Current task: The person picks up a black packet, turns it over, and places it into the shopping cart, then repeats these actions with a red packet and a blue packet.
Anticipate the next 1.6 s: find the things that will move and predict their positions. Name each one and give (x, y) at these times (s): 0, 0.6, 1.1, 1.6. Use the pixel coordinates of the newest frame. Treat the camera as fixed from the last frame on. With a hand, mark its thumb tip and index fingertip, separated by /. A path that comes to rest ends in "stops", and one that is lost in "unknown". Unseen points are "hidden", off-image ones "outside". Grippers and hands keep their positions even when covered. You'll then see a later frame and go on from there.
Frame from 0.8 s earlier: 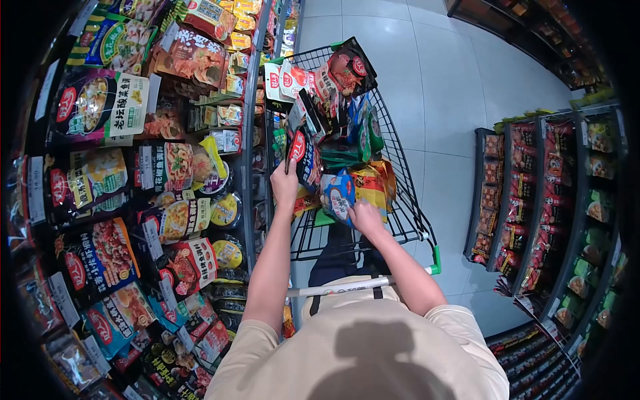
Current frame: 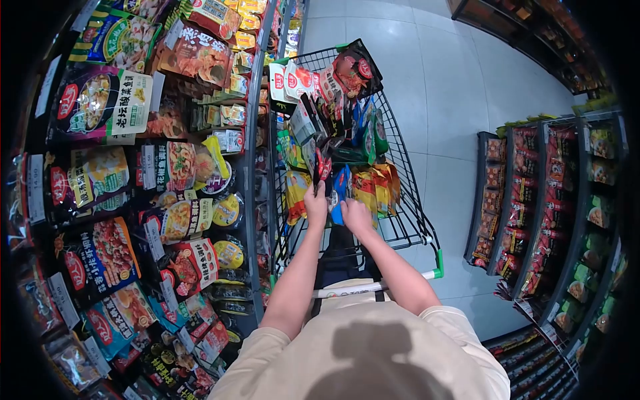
right hand: (343, 202)/(346, 204) (333, 211)/(337, 199) (339, 220)/(339, 207) (404, 237)/(402, 227)

